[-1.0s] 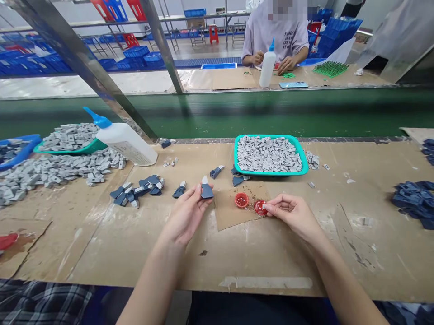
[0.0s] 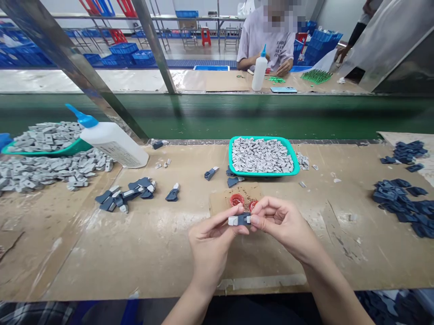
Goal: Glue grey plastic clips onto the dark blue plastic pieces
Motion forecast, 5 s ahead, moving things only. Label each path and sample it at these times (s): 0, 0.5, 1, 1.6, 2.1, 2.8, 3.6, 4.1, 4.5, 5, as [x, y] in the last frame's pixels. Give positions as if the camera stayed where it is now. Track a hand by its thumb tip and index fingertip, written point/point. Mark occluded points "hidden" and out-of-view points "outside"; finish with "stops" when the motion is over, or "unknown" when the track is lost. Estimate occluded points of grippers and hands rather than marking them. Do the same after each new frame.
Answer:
dark blue plastic piece with grey tip: [240, 219] [234, 214] [158, 216] [142, 209] [142, 209] [142, 209] [142, 209] [142, 209] [142, 209] hidden
dark blue plastic piece with grey tip: [211, 172] [211, 172] [211, 172] [211, 172] [201, 178] [167, 204] [212, 209] [250, 215] [255, 216] [149, 202]
small grey plastic clip: hidden hidden hidden [262, 150] [280, 192] [267, 203] [265, 207] [260, 217] [261, 221] hidden
left hand: [246, 222]/[238, 207] [247, 222]/[232, 194] [155, 223]/[132, 196] [187, 184]/[185, 164] [200, 180]/[201, 167] [165, 211]/[163, 194] [212, 211]/[209, 203] [253, 218]/[247, 205] [258, 223]/[254, 205] [157, 208]/[151, 194]
right hand: [248, 219]/[253, 218] [244, 213]/[253, 222] [251, 153]/[252, 152] [263, 151]/[260, 154] [282, 192]/[277, 191] [268, 204]/[268, 199] [267, 209]/[268, 211] [262, 217]/[266, 212] [256, 219]/[258, 209] [263, 154]/[264, 152]

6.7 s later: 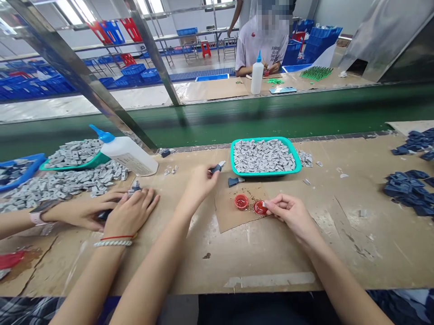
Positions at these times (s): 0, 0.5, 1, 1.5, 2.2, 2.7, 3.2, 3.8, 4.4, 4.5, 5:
dark blue plastic piece with grey tip: [216, 169] [248, 205] [256, 215] [254, 213] [151, 206] [157, 192] [152, 192] stops
dark blue plastic piece with grey tip: [235, 181] [235, 181] [235, 181] [235, 181] [235, 181] [235, 181] [235, 181] [215, 175] [220, 203] [232, 209] [247, 217]
small grey plastic clip: [264, 204] [277, 206] [264, 217] hidden hidden hidden hidden hidden hidden hidden hidden
small grey plastic clip: hidden hidden hidden hidden hidden [275, 155] [297, 194] [264, 205] [268, 204] [272, 205] [260, 220]
left hand: [220, 173]/[221, 173] [251, 211]/[246, 201] [256, 219]/[257, 205] [256, 220]/[255, 200] [152, 210]/[155, 194] [152, 204]/[158, 186] [188, 183]/[188, 172] [211, 180]/[218, 177] [220, 205]/[222, 199] [232, 210]/[235, 202] [249, 221]/[250, 211]
right hand: [264, 202]/[269, 207] [278, 203]/[284, 211] [262, 214]/[271, 219] [255, 213]/[259, 216] [261, 162]/[263, 163] [273, 154]/[275, 160] [300, 191]/[294, 190] [264, 203]/[266, 208] [268, 203]/[272, 208] [272, 204]/[276, 210] [262, 218]/[268, 224]

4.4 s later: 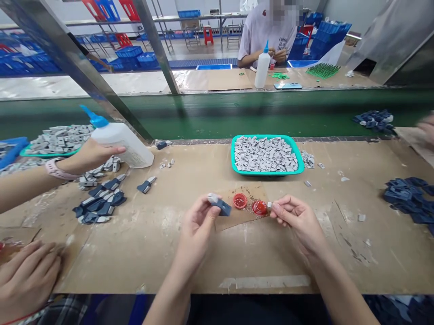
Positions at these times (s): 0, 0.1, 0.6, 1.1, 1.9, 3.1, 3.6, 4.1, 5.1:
cardboard sheet with two red glue caps: [241, 206] [241, 206] [241, 206] [241, 206] [237, 202] [196, 204] stops
dark blue plastic piece with grey tip: [220, 205] [233, 211] [250, 220] [253, 229] hidden hidden hidden hidden hidden
small grey plastic clip: [269, 206] [274, 207] [261, 224] [261, 232] hidden hidden hidden hidden hidden
left hand: [219, 205]/[221, 199] [231, 212]/[235, 203] [250, 224]/[252, 214] [252, 234]/[257, 215] [66, 267]/[72, 256] [138, 194]/[141, 185] unknown
right hand: [270, 205]/[272, 209] [274, 207]/[277, 212] [264, 222]/[269, 228] [257, 230]/[259, 227] [263, 221]/[269, 189] [278, 187]/[279, 178] [287, 190]/[287, 177] unknown

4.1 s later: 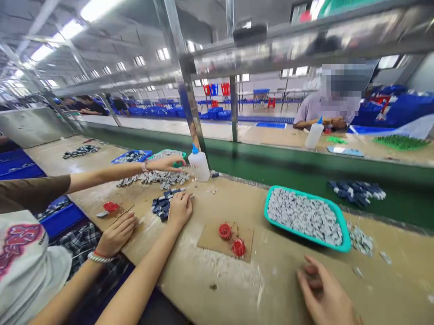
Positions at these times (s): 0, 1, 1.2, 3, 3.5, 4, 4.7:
white glue bottle with blue nozzle: [199, 165] [205, 169] [217, 182] [195, 178] [191, 173] stops
bunch of dark blue plastic pieces: [357, 192] [357, 192] [357, 192] [357, 192] [272, 171] [257, 173] [240, 193]
left hand: [190, 200]/[194, 196] [215, 176]/[206, 159] [219, 185]/[219, 170] [208, 183]/[199, 168] [184, 171]/[161, 159] [263, 164]/[263, 163] [255, 182]/[258, 178]

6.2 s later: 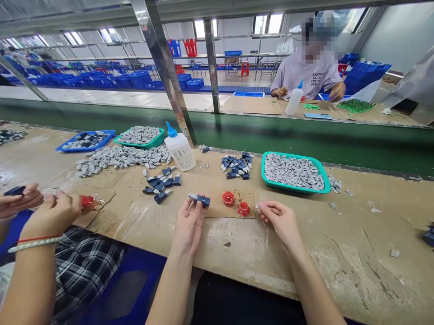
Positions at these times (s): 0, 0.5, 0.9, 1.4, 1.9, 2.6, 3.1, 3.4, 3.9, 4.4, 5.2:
dark blue plastic piece with grey tip: [200, 200] [209, 203] [213, 203] [213, 205] [226, 208] [240, 215] [205, 196] [175, 183] hidden hidden hidden
dark blue plastic piece with grey tip: hidden hidden hidden hidden hidden hidden hidden hidden hidden [210, 171] [213, 198]
small grey plastic clip: [258, 207] [247, 206] [245, 206] [246, 207] [251, 205] [246, 215] hidden hidden hidden hidden hidden
small grey plastic clip: hidden hidden hidden hidden hidden hidden hidden hidden [288, 178] [249, 204] [243, 208]
left hand: [203, 201]/[200, 195] [211, 205]/[207, 199] [215, 205]/[211, 199] [215, 207]/[211, 200] [229, 212]/[224, 206] [245, 218]/[240, 208] [210, 201]/[205, 189] [176, 193]/[176, 181] [225, 176]/[228, 168] [214, 176]/[213, 168] [216, 202]/[213, 195]
right hand: [260, 204]/[259, 207] [248, 203]/[249, 208] [247, 204]/[248, 208] [246, 204]/[249, 209] [252, 204]/[254, 209] [244, 210]/[250, 212] [279, 168]/[278, 170] [282, 166]/[284, 167] [289, 170]/[284, 178] [250, 201]/[251, 206] [243, 205]/[246, 210]

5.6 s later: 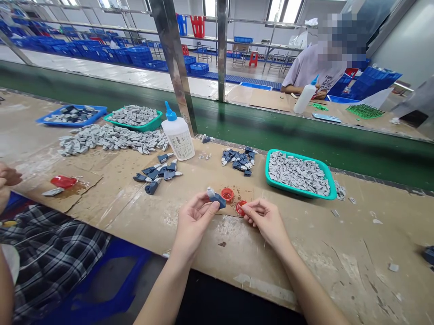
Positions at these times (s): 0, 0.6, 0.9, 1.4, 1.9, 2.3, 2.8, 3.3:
dark blue plastic piece with grey tip: [216, 198] [244, 212] [248, 216] [248, 211] [168, 186] [174, 173] hidden hidden
small grey plastic clip: [241, 208] [256, 215] [254, 219] hidden hidden hidden hidden hidden
small grey plastic clip: hidden hidden hidden hidden hidden hidden [286, 185] [247, 206]
left hand: [219, 202]/[216, 194] [246, 216]/[241, 206] [251, 221]/[248, 210] [259, 223]/[252, 201] [173, 191]/[171, 175] [172, 175]/[184, 157] [222, 159]/[228, 162] [220, 148]/[223, 146]
right hand: [242, 205]/[244, 211] [258, 212]/[259, 218] [254, 216]/[258, 219] [257, 209]/[260, 213] [284, 165]/[281, 164] [284, 166]/[284, 167] [289, 186]/[282, 184] [249, 205]/[248, 209]

